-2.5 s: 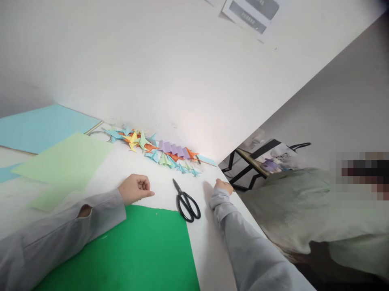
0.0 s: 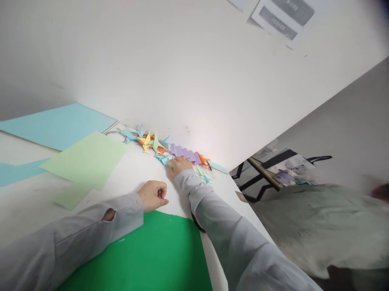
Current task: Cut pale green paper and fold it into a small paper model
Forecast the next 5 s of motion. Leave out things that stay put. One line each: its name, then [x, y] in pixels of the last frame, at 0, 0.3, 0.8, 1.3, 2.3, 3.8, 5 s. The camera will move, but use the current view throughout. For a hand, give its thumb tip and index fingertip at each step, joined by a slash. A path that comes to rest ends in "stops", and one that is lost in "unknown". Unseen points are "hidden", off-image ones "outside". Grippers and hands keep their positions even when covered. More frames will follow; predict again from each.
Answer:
pale green paper sheet: [88, 159] [88, 159] [88, 159] [88, 159] [97, 158] [114, 155] [183, 201]
left hand: [168, 202]/[162, 198] [167, 202]/[161, 198] [167, 202]/[161, 198] [162, 200]/[159, 198] [97, 175]/[97, 165] [110, 159]/[102, 156] [168, 205]/[167, 201]
right hand: [171, 168]/[170, 163] [165, 163]/[165, 162] [165, 174]/[166, 172] [206, 198]/[214, 217] [201, 204]/[209, 222] [201, 205]/[205, 222] [191, 220]/[190, 205]

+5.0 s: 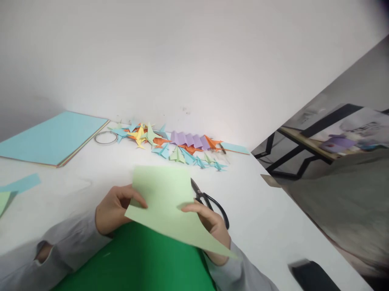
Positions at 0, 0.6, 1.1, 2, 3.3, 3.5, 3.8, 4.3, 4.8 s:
pale green paper sheet: [168, 209] [161, 175] [148, 177] [148, 192] [162, 196] [163, 196] [164, 207] stops
left hand: [149, 215]/[148, 210] [146, 201]/[149, 202] [138, 193]/[137, 191] [142, 201]/[137, 196] [151, 206]/[150, 199] [149, 200]/[144, 176] [149, 195]/[149, 189] stops
right hand: [184, 231]/[183, 210] [179, 191]/[177, 183] [175, 198]/[181, 191] [170, 213]/[173, 200] [176, 201]/[187, 198] [176, 203]/[190, 185] [179, 199]/[177, 196] [180, 197]/[175, 200] [185, 192]/[178, 199]

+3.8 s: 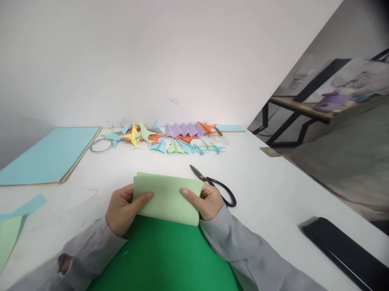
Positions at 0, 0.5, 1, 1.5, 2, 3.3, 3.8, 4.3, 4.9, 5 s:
pale green paper sheet: [168, 199] [167, 199] [166, 198] [166, 198] [166, 198] [166, 206] stops
left hand: [153, 192]/[152, 186] [154, 192]/[152, 188] [155, 191]/[153, 189] [156, 191]/[153, 188] [155, 191]/[153, 189] [146, 186]/[149, 186] [146, 186]/[150, 187] [145, 184]/[147, 193] [144, 185]/[145, 197] [144, 184]/[145, 198]
right hand: [182, 189]/[181, 186] [183, 187]/[180, 191] [187, 181]/[183, 189] [188, 181]/[183, 189] [188, 181]/[187, 194] [186, 186]/[186, 196] [185, 186]/[182, 189] stops

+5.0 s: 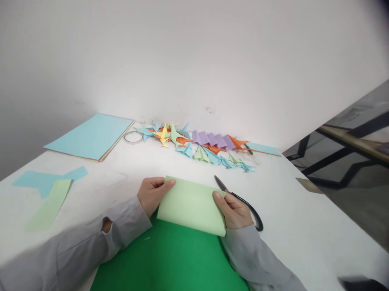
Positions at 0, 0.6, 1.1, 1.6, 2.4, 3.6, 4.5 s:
left hand: [176, 180]/[173, 192] [177, 181]/[175, 190] [178, 181]/[176, 187] [178, 181]/[175, 187] [177, 180]/[175, 189] [173, 177]/[169, 178] [171, 177]/[169, 178]

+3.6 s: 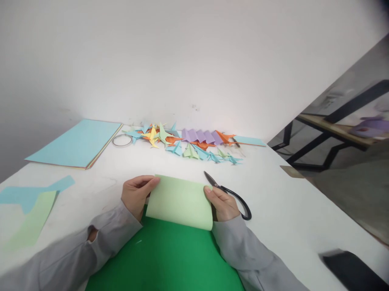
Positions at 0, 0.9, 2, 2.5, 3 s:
left hand: [160, 178]/[157, 179] [159, 178]/[158, 179] [151, 189]/[157, 189] [162, 197]/[165, 195] [174, 208]/[173, 191]
right hand: [204, 186]/[199, 194] [203, 186]/[205, 201] [196, 184]/[203, 199] [196, 184]/[204, 199] [205, 190]/[203, 189]

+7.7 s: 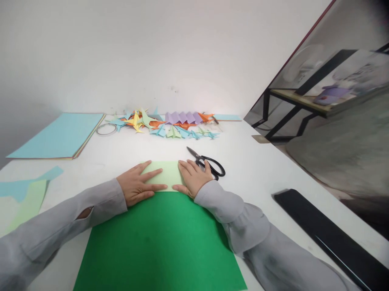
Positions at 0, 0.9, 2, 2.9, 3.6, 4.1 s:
pale green paper sheet: [164, 175] [161, 177] [162, 176] [156, 163] [156, 165] [162, 163]
left hand: [153, 195]/[166, 188] [149, 212]/[164, 192] [157, 190]/[155, 192] [150, 171]/[150, 174] [155, 177]/[154, 180] [148, 171]/[145, 173]

